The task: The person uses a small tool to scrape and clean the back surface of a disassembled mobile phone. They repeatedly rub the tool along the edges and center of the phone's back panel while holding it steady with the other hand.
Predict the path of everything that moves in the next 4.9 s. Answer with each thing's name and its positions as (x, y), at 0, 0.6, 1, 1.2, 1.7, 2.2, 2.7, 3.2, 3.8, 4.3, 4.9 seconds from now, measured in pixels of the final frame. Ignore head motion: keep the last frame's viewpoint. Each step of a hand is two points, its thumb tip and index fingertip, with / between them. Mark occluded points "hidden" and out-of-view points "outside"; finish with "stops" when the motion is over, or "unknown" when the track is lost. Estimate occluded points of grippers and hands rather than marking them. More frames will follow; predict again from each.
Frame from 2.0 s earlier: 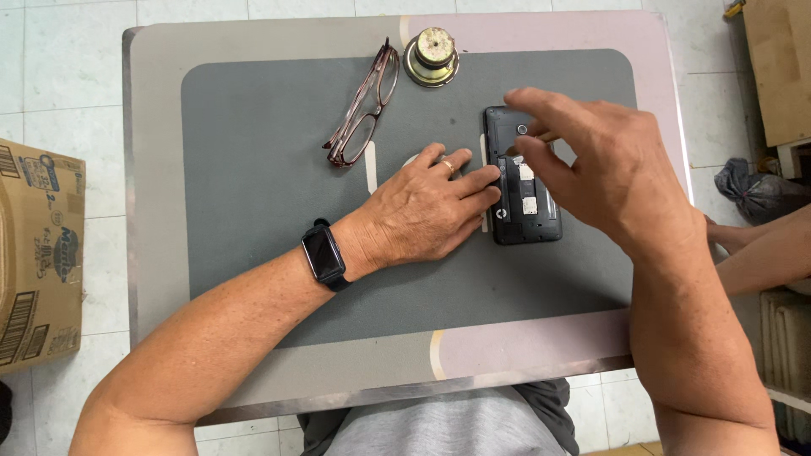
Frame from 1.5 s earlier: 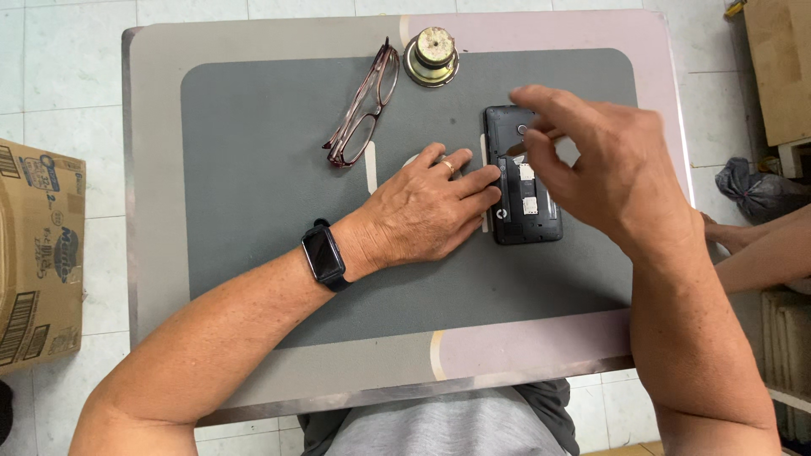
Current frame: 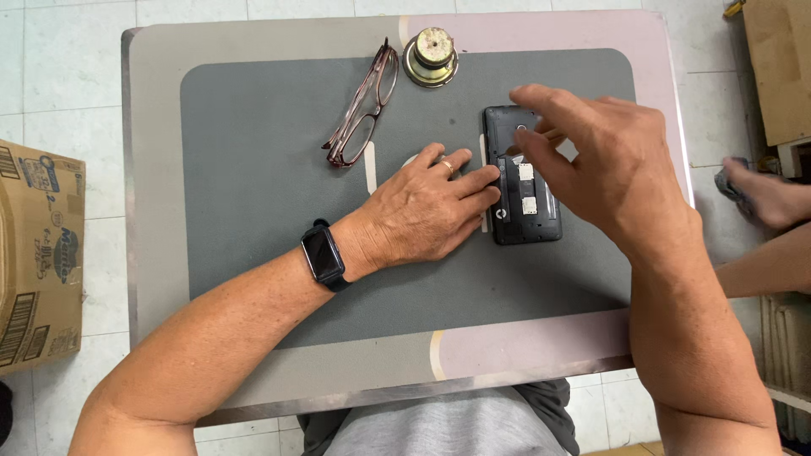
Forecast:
small precision screwdriver: (537, 141) (533, 141) (537, 140) (531, 144) (537, 141) (527, 146) (532, 143) (536, 140) (537, 140) (539, 138) (530, 103)
right hand: (524, 128)/(520, 99) (532, 143)/(505, 105) (530, 138)/(521, 105) (539, 138)/(509, 109) (528, 131)/(516, 107) (534, 150)/(498, 120) (521, 143)/(504, 109) (525, 135)/(514, 110) (529, 131)/(517, 99) (527, 136)/(515, 97) (545, 82)/(545, 53)

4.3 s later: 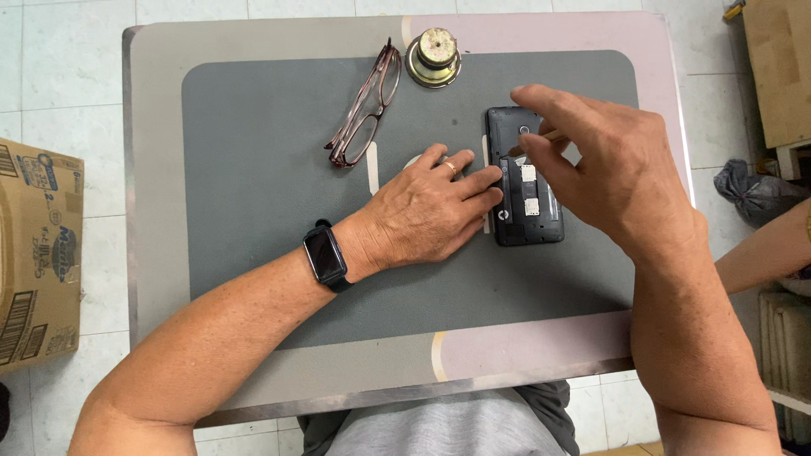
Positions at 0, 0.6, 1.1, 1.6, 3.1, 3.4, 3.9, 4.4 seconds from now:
small precision screwdriver: (542, 139) (534, 105) (520, 98) (515, 87) (523, 77) stops
left hand: (485, 214)/(497, 193) (481, 214)/(494, 195) (481, 213)/(495, 194) (474, 206)/(496, 169) (471, 186)/(499, 169) stops
right hand: (530, 137)/(519, 99) (549, 84)/(550, 55) (551, 79)/(530, 38) (535, 74)/(505, 9) (539, 78)/(477, 35) (538, 83)/(476, 46) (513, 51)/(506, 26) (516, 68)/(500, 27)

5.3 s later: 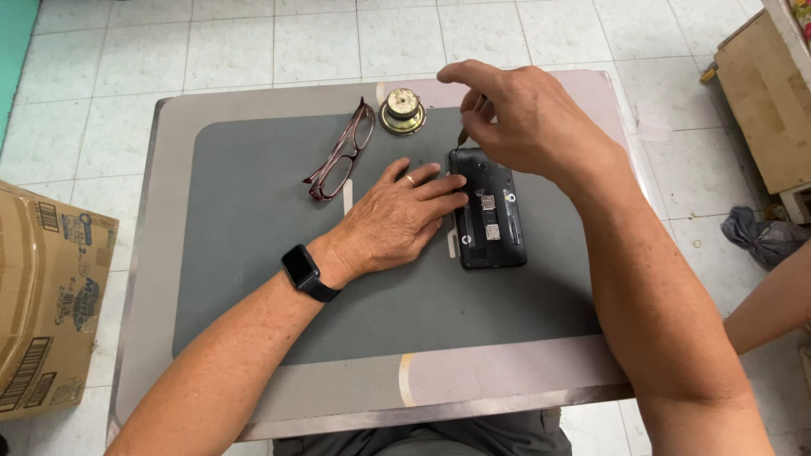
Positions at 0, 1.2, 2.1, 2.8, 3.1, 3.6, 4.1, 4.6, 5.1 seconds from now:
right hand: (481, 112)/(446, 82) (466, 111)/(448, 84) (488, 116)/(438, 84) (476, 116)/(442, 85) (478, 111)/(439, 78) (471, 115)/(437, 99) (473, 116)/(438, 87) (466, 103)/(452, 89) (476, 118)/(435, 90)

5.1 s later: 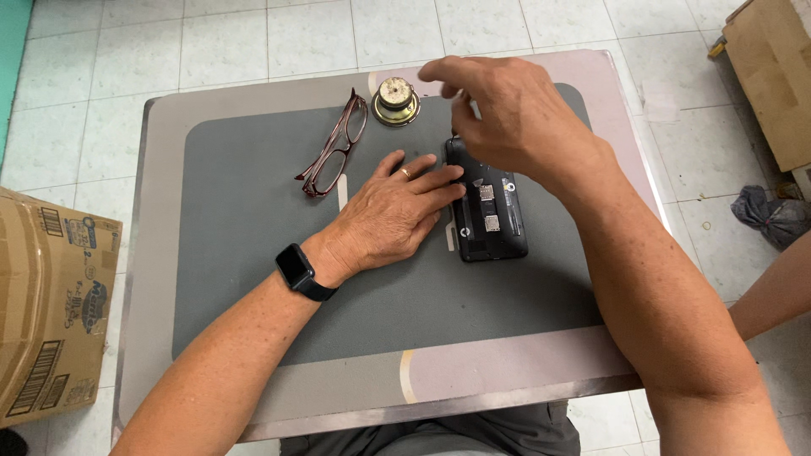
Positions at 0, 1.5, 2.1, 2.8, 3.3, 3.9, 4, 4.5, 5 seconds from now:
right hand: (471, 105)/(428, 77) (458, 104)/(440, 57) (445, 104)/(439, 44) (472, 114)/(454, 72) (468, 95)/(454, 64) (470, 98)/(448, 79) (467, 96)/(457, 90) (475, 85)/(458, 80) (456, 84)/(440, 76)

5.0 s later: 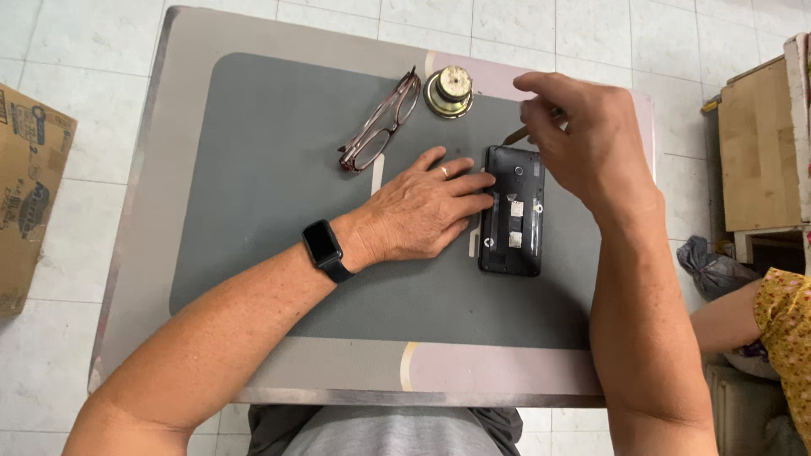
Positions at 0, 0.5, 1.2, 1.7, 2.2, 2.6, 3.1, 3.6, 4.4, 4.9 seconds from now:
right hand: (533, 102)/(517, 88) (551, 134)/(512, 102) (541, 123)/(520, 82) (552, 125)/(523, 78) (549, 111)/(532, 82) (549, 114)/(529, 78) (544, 107)/(529, 77) (527, 109)/(528, 75) (547, 121)/(524, 80) (547, 115)/(527, 79)

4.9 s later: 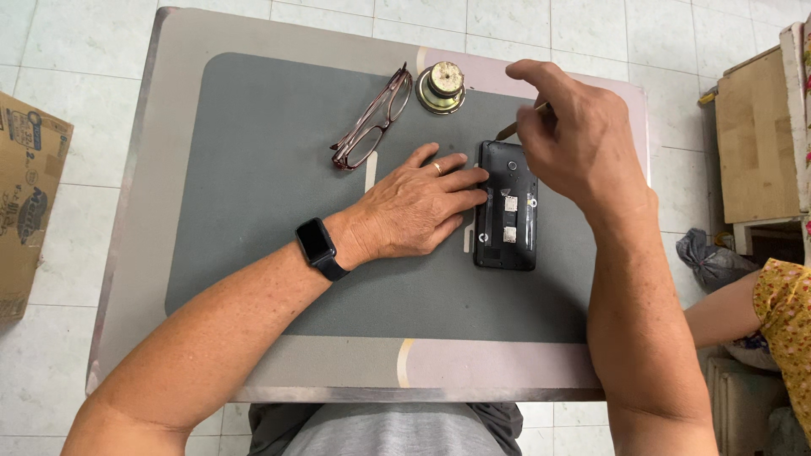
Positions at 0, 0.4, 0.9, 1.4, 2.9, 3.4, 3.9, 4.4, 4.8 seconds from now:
small precision screwdriver: (520, 124) (519, 125) (519, 125) (520, 124) (518, 125) (564, 133) (562, 136) (555, 140) (556, 140)
right hand: (538, 108)/(516, 72) (525, 100)/(516, 81) (536, 109)/(514, 75) (537, 111)/(512, 76) (531, 103)/(513, 76) (581, 102)/(564, 89) (582, 113)/(565, 97) (575, 115)/(555, 102) (582, 123)/(560, 88)

